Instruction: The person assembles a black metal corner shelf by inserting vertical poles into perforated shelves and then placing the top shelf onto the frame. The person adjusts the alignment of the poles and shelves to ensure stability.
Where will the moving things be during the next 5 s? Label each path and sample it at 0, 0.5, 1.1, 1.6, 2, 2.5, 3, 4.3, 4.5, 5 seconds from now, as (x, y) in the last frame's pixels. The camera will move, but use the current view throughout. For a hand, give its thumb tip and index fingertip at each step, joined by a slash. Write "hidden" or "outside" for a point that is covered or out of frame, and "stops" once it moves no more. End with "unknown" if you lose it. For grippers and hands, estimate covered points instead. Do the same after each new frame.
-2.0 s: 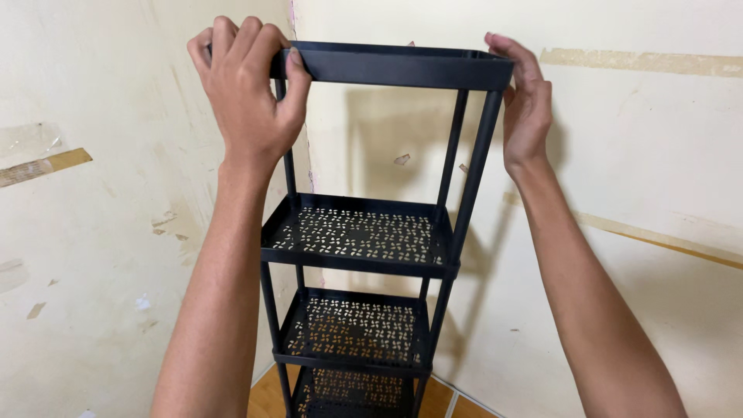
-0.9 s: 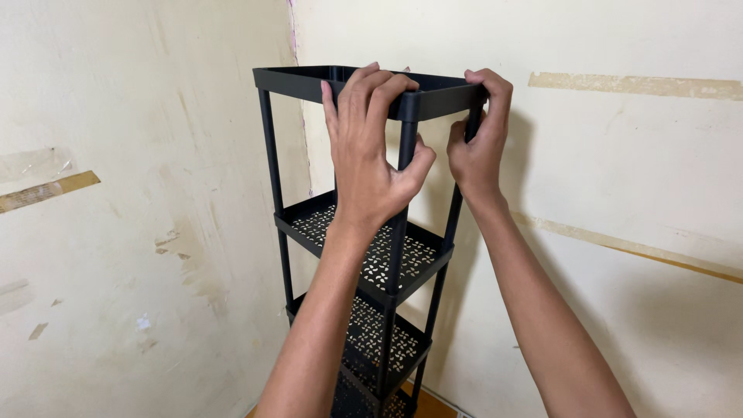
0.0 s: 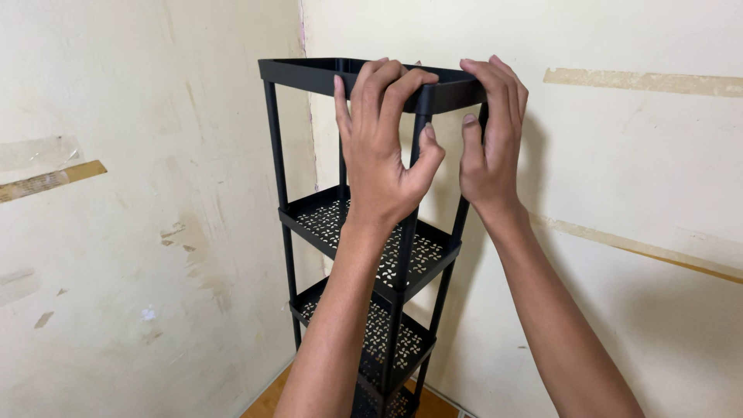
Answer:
black five-tier shelf rack: (383, 253) (373, 244) (378, 227) (371, 227) (374, 228) (375, 229) (373, 221) (325, 209) stops
left hand: (432, 142)/(428, 87) (373, 122)/(377, 53) (296, 130)/(295, 53) (294, 121)/(288, 67) (289, 143)/(275, 91) (298, 161)/(306, 178) (313, 194)/(307, 191) (291, 103)/(264, 53) (286, 107)/(284, 67) (274, 103)/(276, 66)
right hand: (465, 115)/(464, 69) (426, 107)/(459, 71) (478, 122)/(483, 65) (475, 125)/(474, 79) (474, 131)/(496, 88) (465, 179)/(456, 192) (452, 217)/(441, 238) (413, 107)/(420, 71) (416, 103)/(407, 84) (429, 87)/(419, 61)

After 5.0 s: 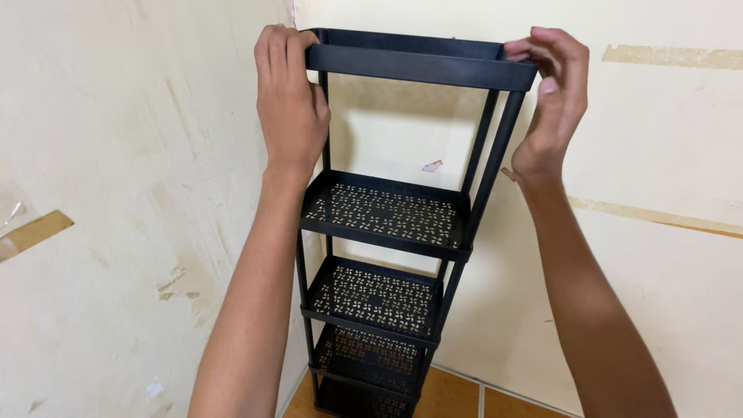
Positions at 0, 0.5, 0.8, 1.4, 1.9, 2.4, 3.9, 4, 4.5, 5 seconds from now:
black five-tier shelf rack: (387, 221) (404, 227) (435, 235) (456, 237) (431, 228) (419, 232) (413, 250) (408, 254) (409, 261) (416, 264)
left hand: (302, 89)/(313, 41) (356, 81)/(375, 34) (549, 99)/(542, 60) (539, 96)/(536, 63) (508, 115)/(533, 38) (291, 114)/(304, 41) (335, 93)/(331, 13) (331, 90)/(326, 20) (310, 88)/(299, 36) (334, 213)/(338, 204)
right hand: (547, 76)/(529, 41) (531, 79)/(512, 35) (507, 92)/(527, 28) (528, 107)/(537, 41) (549, 28)/(506, 28) (481, 47)/(496, 68) (437, 83)/(446, 25) (437, 88)/(448, 37) (437, 112)/(444, 36) (518, 196)/(505, 192)

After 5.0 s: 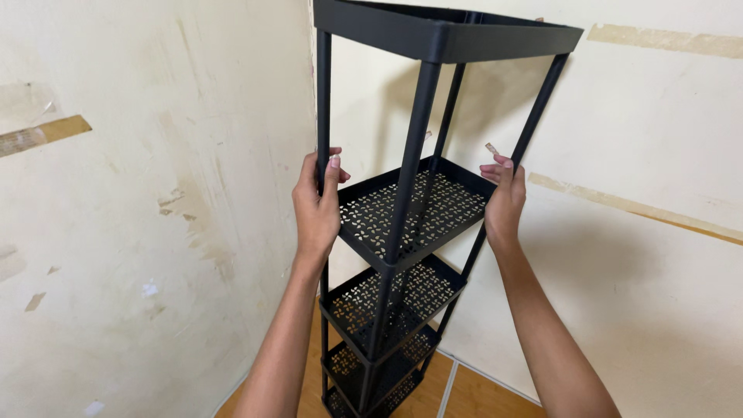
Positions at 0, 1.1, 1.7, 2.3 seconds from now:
black five-tier shelf rack: (409, 218) (357, 194) (348, 178) (345, 185)
left hand: (334, 160)/(338, 154) (265, 165)/(275, 164) (266, 154)/(272, 151) (278, 156)/(251, 139)
right hand: (511, 162)/(499, 159) (434, 142)/(448, 123) (422, 148)/(434, 119) (407, 161)/(417, 141)

